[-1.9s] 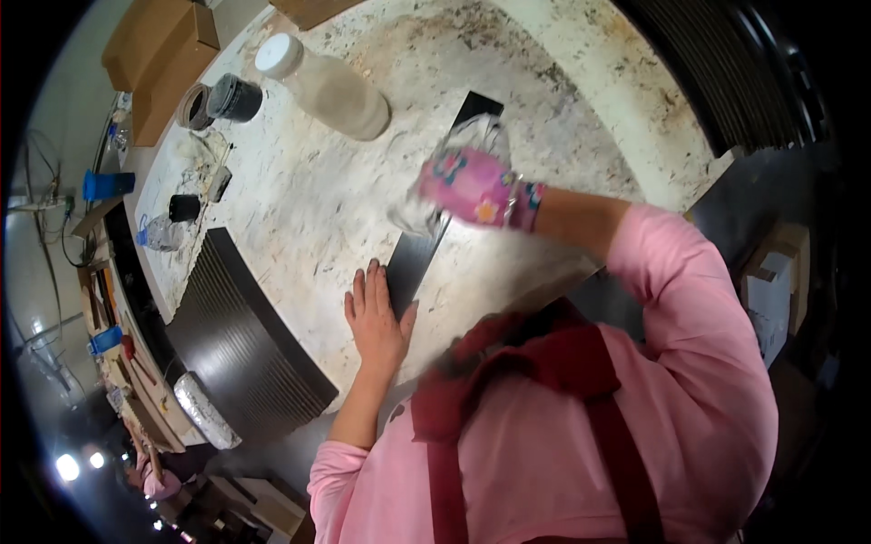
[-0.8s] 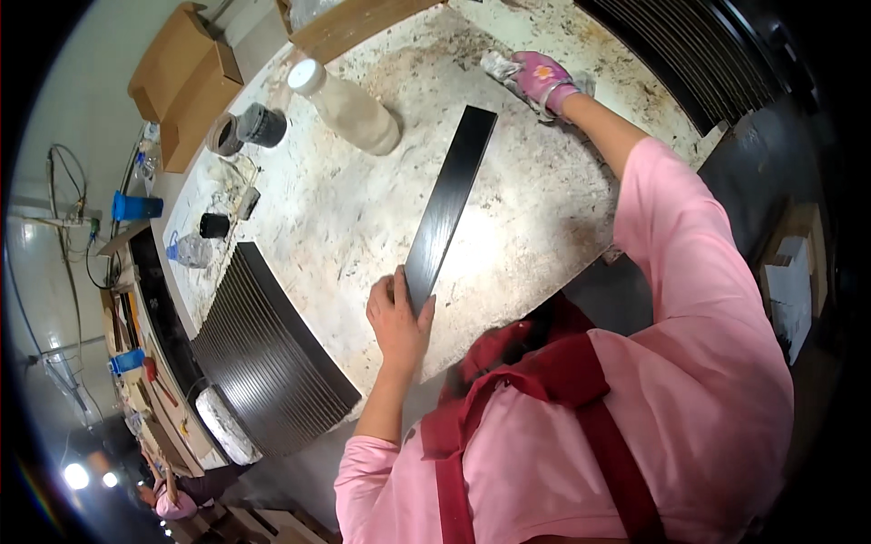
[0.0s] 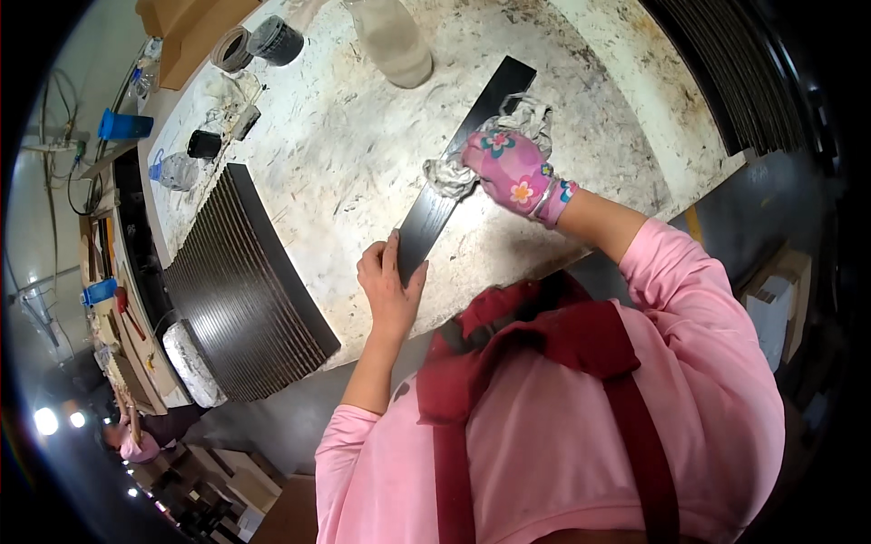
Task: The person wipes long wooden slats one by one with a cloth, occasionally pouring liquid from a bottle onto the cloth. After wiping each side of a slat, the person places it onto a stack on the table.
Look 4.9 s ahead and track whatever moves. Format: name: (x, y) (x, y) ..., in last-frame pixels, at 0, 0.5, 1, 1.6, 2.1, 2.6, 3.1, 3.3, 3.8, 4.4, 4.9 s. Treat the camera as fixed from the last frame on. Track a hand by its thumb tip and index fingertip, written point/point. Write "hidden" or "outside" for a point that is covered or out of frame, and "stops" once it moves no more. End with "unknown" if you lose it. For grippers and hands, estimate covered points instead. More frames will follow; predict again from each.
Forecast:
stained white cloth: (476, 156) (549, 81) (449, 181) (455, 92) (524, 51) (429, 282) (429, 247) (414, 235) (525, 95) (442, 145) (375, 236)
long dark wooden slat: (456, 170) (458, 168) (443, 180) (444, 204) (437, 196) (431, 186) (432, 187) (429, 184) (432, 194) (420, 195) (427, 199)
left hand: (423, 265)/(394, 232) (424, 263)/(395, 231) (415, 288)/(414, 265) (419, 309)/(419, 286) (375, 296)/(407, 281) (364, 273)/(409, 266) (368, 265)/(416, 254) (386, 276)/(410, 265) (376, 301)/(369, 277) (377, 288)/(362, 278) (380, 293)/(370, 279)
right hand: (472, 175)/(466, 168) (547, 85)/(549, 77) (461, 188)/(452, 170) (479, 107)/(476, 97) (515, 39)/(522, 23) (424, 286)/(407, 264) (421, 287)/(403, 278) (428, 237)/(414, 226) (510, 82)/(522, 56) (468, 140)/(436, 121) (399, 236)/(381, 215)

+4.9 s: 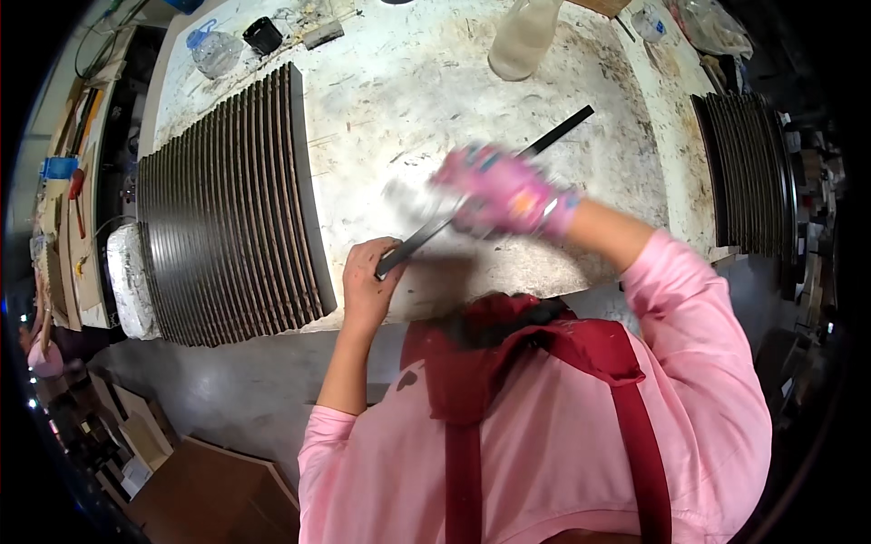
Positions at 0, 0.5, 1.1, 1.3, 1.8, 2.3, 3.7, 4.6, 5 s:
stained white cloth: (429, 201) (533, 151) (382, 220) (438, 182) (654, 143) (615, 129) (646, 178) (632, 158) (614, 146)
long dark wooden slat: (486, 188) (492, 186) (491, 189) (496, 186) (495, 180) (501, 172) (725, 174) (717, 177) (717, 177)
long dark wooden slat: (308, 193) (308, 193) (308, 193) (308, 193) (308, 193) (308, 193) (313, 172) (279, 192) (298, 188)
left hand: (399, 264)/(395, 245) (405, 247)/(396, 233) (393, 247)/(378, 231) (399, 250)/(383, 237) (389, 258)/(356, 213) (479, 196)/(466, 183) (350, 155)/(327, 128) (289, 204)/(259, 191) (304, 232)/(285, 219)
right hand: (459, 210)/(446, 183) (536, 155)/(520, 135) (393, 245)/(388, 221) (441, 219)/(439, 192) (662, 125)/(657, 124) (616, 116)/(611, 112) (710, 239)/(725, 219) (609, 172)/(623, 133) (609, 180)/(624, 144)

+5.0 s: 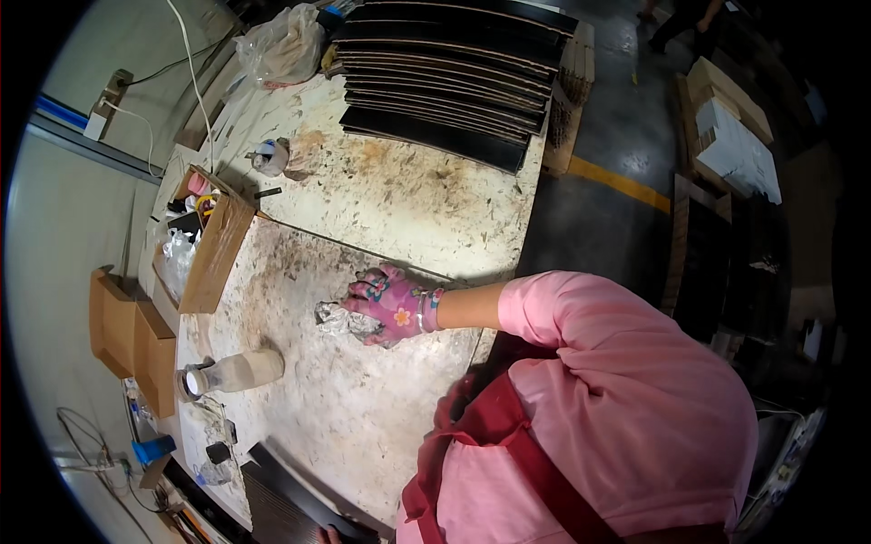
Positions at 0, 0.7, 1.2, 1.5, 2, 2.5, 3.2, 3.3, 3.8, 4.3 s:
stained white cloth: (347, 316) (376, 313) (337, 406) (343, 406) (242, 329) (206, 384) (358, 322) (349, 333) (348, 357) (350, 358)
long dark wooden slat: (310, 500) (345, 386) (352, 392) stops
clear bottle with white cap: (240, 371) (240, 371) (240, 371) (240, 371) (240, 371) (252, 373) (272, 397) (267, 419) (268, 429) (269, 444)
left hand: (327, 520)/(322, 516) (337, 420)/(321, 407) (309, 435)/(304, 422) (319, 429)/(305, 421) (264, 402)/(224, 397) (272, 355)/(256, 341) (283, 413)/(256, 375) (281, 428)/(254, 394) (283, 427)/(262, 392) (280, 446)/(264, 413)
right hand: (372, 341)/(346, 306) (362, 308)/(361, 295) (347, 391)/(348, 380) (356, 434)/(350, 427) (231, 354)/(254, 343) (230, 406)/(198, 363) (350, 304)/(335, 312) (336, 313)/(318, 325) (327, 329)/(311, 350) (335, 338)/(316, 352)

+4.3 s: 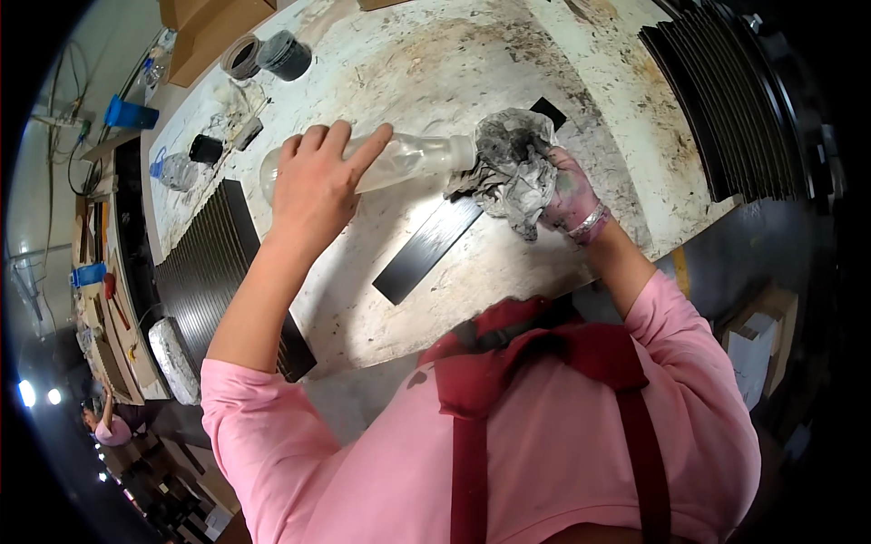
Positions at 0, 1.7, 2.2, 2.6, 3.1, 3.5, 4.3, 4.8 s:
stained white cloth: (512, 170) (485, 170) (416, 277) (405, 263) (618, 99) (392, 287) (406, 230) (436, 277)
long dark wooden slat: (470, 204) (461, 206) (473, 186) (464, 192) (466, 197) (448, 207) (454, 210) (448, 194)
clear bottle with white cap: (365, 165) (357, 65) stops
left hand: (341, 182)/(386, 126) (406, 300)/(378, 272) (395, 294)/(372, 268) (393, 291)/(373, 267) (404, 293)/(387, 268) (362, 298)/(388, 300) (371, 287)/(396, 275) (375, 277)/(384, 266)
right hand: (534, 141)/(509, 132) (547, 112)/(545, 107) (413, 275)/(411, 260) (424, 256)/(419, 241) (608, 76)/(614, 72) (402, 259)/(399, 241) (414, 247)/(408, 227) (455, 298)/(432, 285)

